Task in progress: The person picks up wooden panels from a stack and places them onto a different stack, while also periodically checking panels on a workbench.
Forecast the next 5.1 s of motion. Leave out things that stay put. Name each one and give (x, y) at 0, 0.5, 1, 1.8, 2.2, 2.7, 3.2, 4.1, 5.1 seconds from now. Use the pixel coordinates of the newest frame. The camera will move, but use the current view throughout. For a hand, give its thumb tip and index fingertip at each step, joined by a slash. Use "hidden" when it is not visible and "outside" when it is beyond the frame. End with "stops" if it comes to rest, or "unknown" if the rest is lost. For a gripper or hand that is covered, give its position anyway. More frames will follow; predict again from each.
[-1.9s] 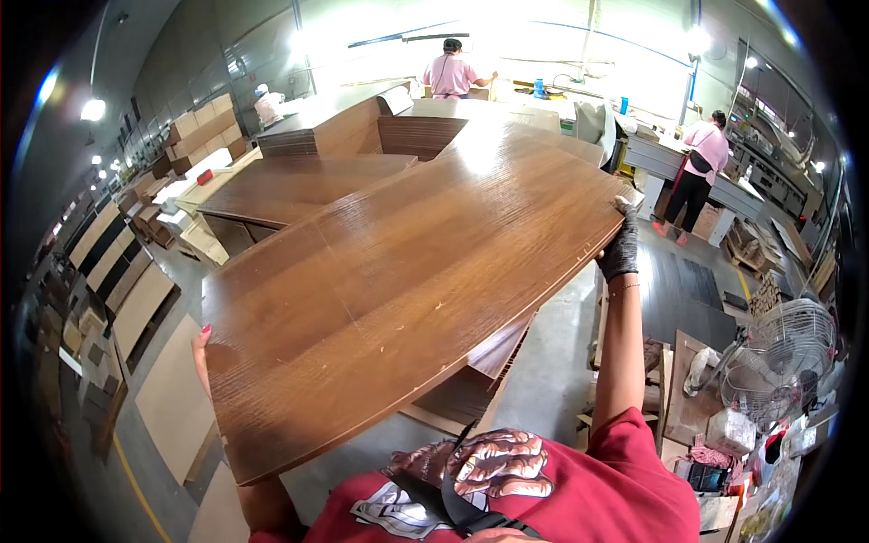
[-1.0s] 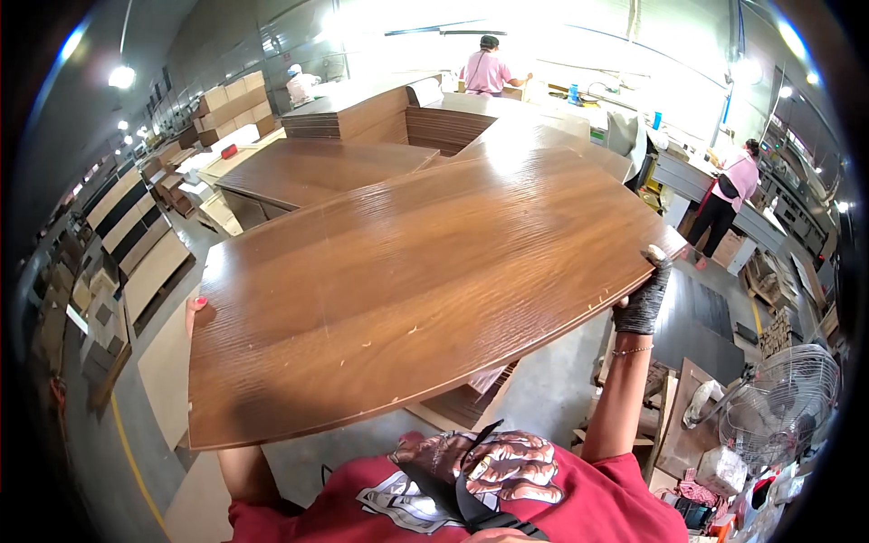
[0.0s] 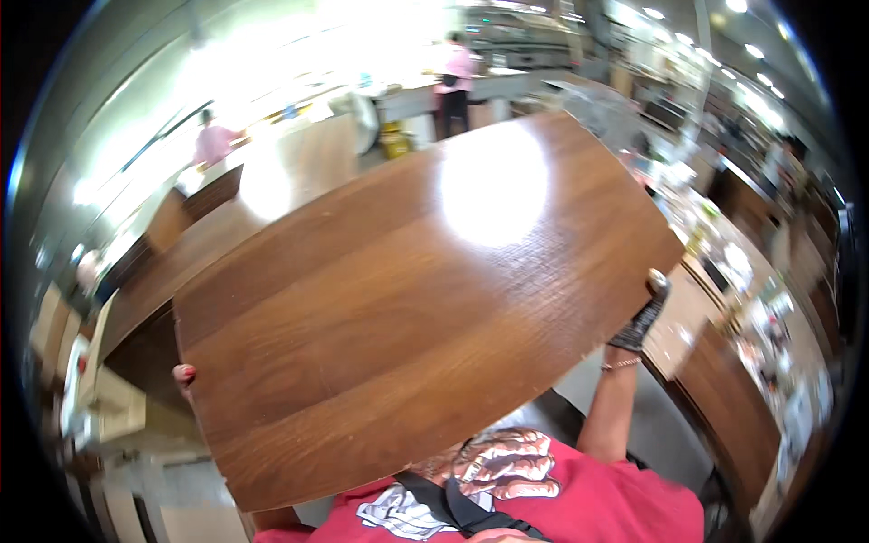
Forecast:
bunch of brown wood-grain panels: (421, 305) (658, 365) (684, 428) (681, 416) (695, 408) (710, 420) (666, 413) (719, 425) (701, 402)
left hand: (193, 371)/(226, 339) (398, 290)/(440, 274) (600, 319)/(613, 323) (616, 313)/(618, 317) (635, 306)/(637, 310) (664, 311)/(648, 310) (638, 299)/(613, 298) (672, 332)/(645, 338) (663, 378)/(658, 388)
right hand: (656, 277)/(641, 250) (752, 422)/(751, 402) (723, 502)/(721, 495) (699, 507)/(700, 504) (722, 493)/(713, 492) (731, 503)/(725, 527) (746, 484)/(742, 493) (752, 481)/(746, 487) (700, 333)/(696, 335)

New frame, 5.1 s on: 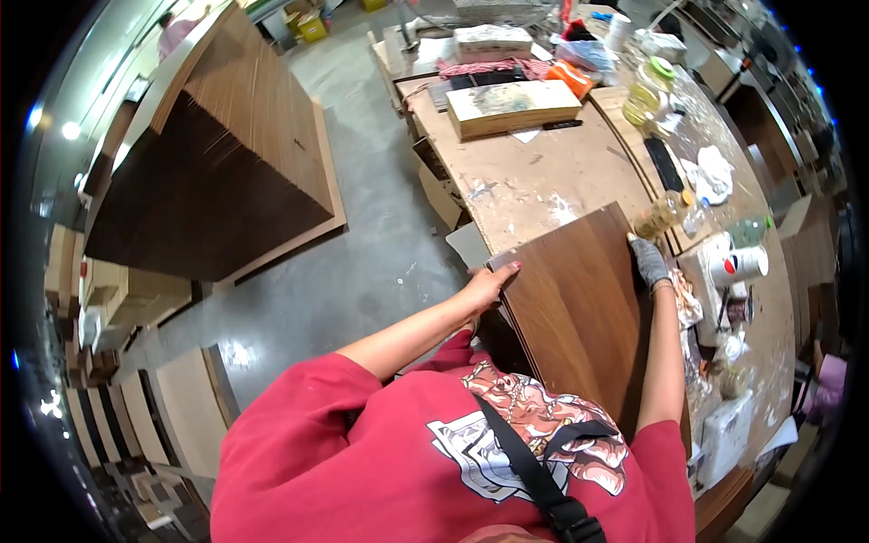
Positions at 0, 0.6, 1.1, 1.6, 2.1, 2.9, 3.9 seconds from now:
bunch of brown wood-grain panels: (591, 333) (576, 312) (573, 319) (589, 365) (611, 407) (617, 423) (616, 446)
left hand: (516, 267)/(516, 279) (505, 262)/(505, 292) (501, 260)/(506, 281) (484, 249)/(476, 256) (508, 213)/(475, 211) (535, 227)/(498, 205) (683, 419)/(672, 389)
right hand: (631, 238)/(630, 240) (607, 211)/(618, 216) (610, 200)/(638, 204) (596, 332)/(634, 314) (604, 516)/(601, 520) (605, 515)/(600, 509) (572, 492)/(584, 479)

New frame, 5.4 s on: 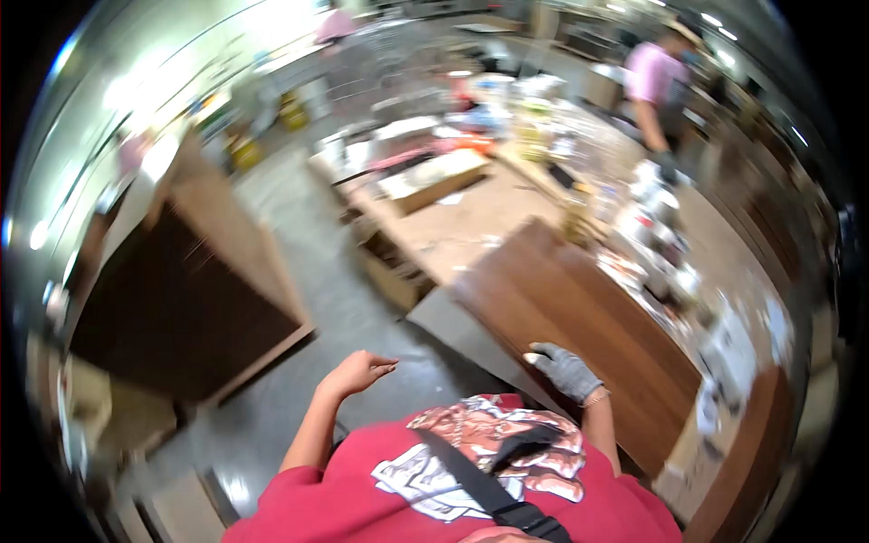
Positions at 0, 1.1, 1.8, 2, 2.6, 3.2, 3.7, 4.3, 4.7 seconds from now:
bunch of brown wood-grain panels: (584, 333) (648, 288) stops
bunch of brown wood-grain panels: (143, 190) (143, 190) (136, 196) (136, 200) (147, 219) (154, 230) (156, 241) (158, 228) (162, 223)
left hand: (388, 368)/(396, 359) (131, 256)/(147, 253) (106, 234)/(113, 237) (105, 236)/(111, 241) (98, 254)/(102, 254) (87, 286)/(94, 290) (81, 283)/(91, 290) (82, 274)/(92, 285) (83, 276)/(94, 283)
right hand: (531, 358)/(537, 349) (290, 245)/(303, 244) (217, 207)/(224, 212) (192, 165)/(196, 174) (173, 128)/(173, 135) (189, 119)/(189, 126) (196, 119)/(197, 123) (198, 118)/(199, 122) (202, 113)/(203, 115)

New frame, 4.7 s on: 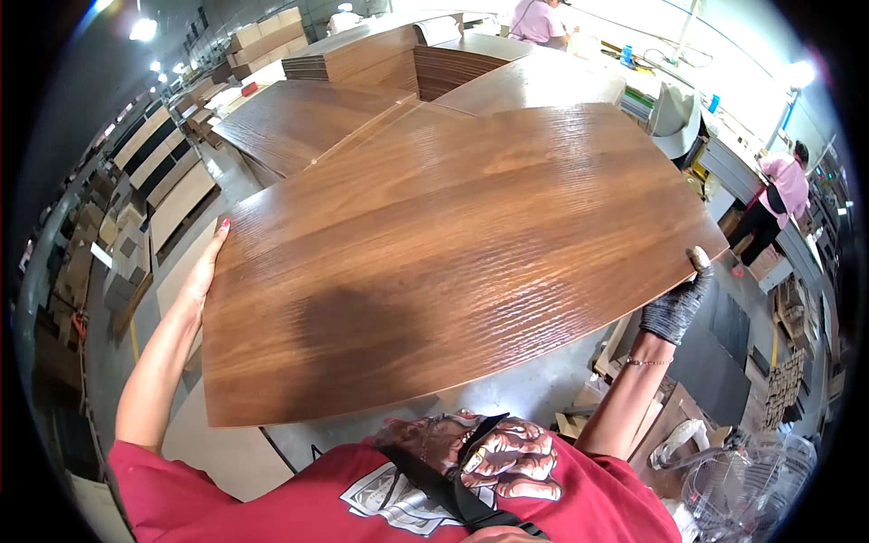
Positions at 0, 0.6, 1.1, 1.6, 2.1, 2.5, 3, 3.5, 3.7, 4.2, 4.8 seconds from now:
bunch of brown wood-grain panels: (455, 258) (472, 338) (451, 491) outside outside outside outside outside outside outside outside
left hand: (226, 224)/(251, 232) (266, 300)/(295, 292) (296, 360)/(315, 353) (341, 421)/(362, 407) (433, 505)/(454, 492) outside outside outside outside outside outside
right hand: (698, 252)/(691, 234) (656, 449)/(678, 409) outside outside unknown

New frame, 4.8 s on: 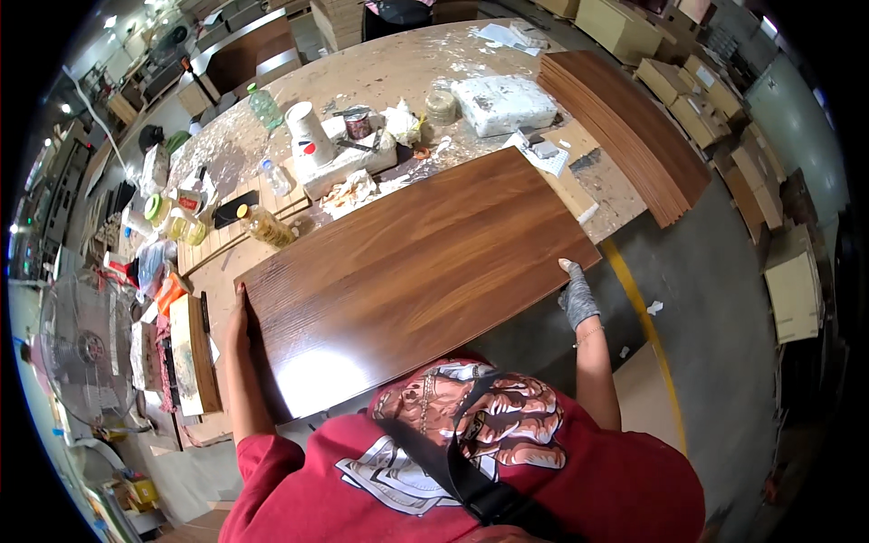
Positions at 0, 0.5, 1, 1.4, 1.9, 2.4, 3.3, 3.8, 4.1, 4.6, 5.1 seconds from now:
bunch of brown wood-grain panels: (414, 278) (423, 270) (391, 282) (370, 290) (358, 281) (352, 291) (353, 285) (355, 290) (367, 285) (365, 288) (353, 303)
left hand: (242, 284)/(246, 304) (244, 317)/(249, 312) (269, 401)/(272, 405) (279, 394)/(273, 398) (262, 390)/(273, 378) (264, 399)/(285, 395) (270, 397)/(288, 392) (289, 395)/(305, 388) (294, 375)/(314, 363) (301, 374)/(325, 360) (301, 379)/(324, 361)
right hand: (564, 261)/(562, 264) (593, 199)/(594, 194) (436, 155)/(427, 152) (303, 214)/(309, 211) (285, 213)/(286, 196) (289, 217)/(280, 185) (292, 205)/(287, 189) (298, 200)/(292, 189) (313, 186)/(298, 200) (288, 201)/(286, 205) (290, 230)/(289, 230)

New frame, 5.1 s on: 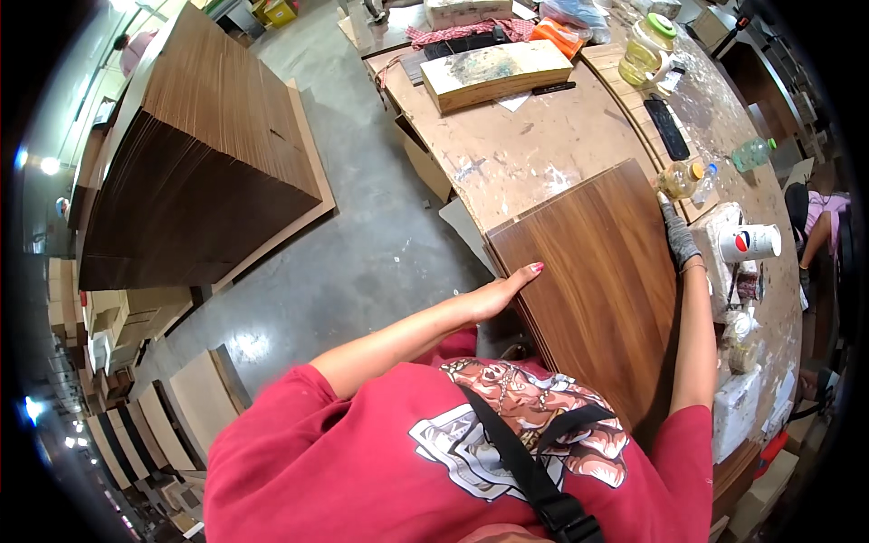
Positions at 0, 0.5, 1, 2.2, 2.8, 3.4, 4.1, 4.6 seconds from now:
bunch of brown wood-grain panels: (600, 299) (611, 303) (619, 303) (616, 271) (627, 273) (623, 258) (608, 284) (608, 284)
left hand: (536, 266)/(546, 276) (541, 273)/(548, 280) (545, 270)/(551, 275) (535, 270)/(538, 261) (560, 369)/(564, 370) (545, 391)/(555, 371) (432, 369)/(432, 370) (371, 412)/(373, 415)
right hand: (661, 205)/(656, 198) (670, 198)/(658, 190) (670, 190)/(664, 188) (650, 177)/(649, 179) (667, 207)/(671, 202) (666, 203)/(673, 202) (668, 229)/(675, 224) (677, 230)/(685, 223)

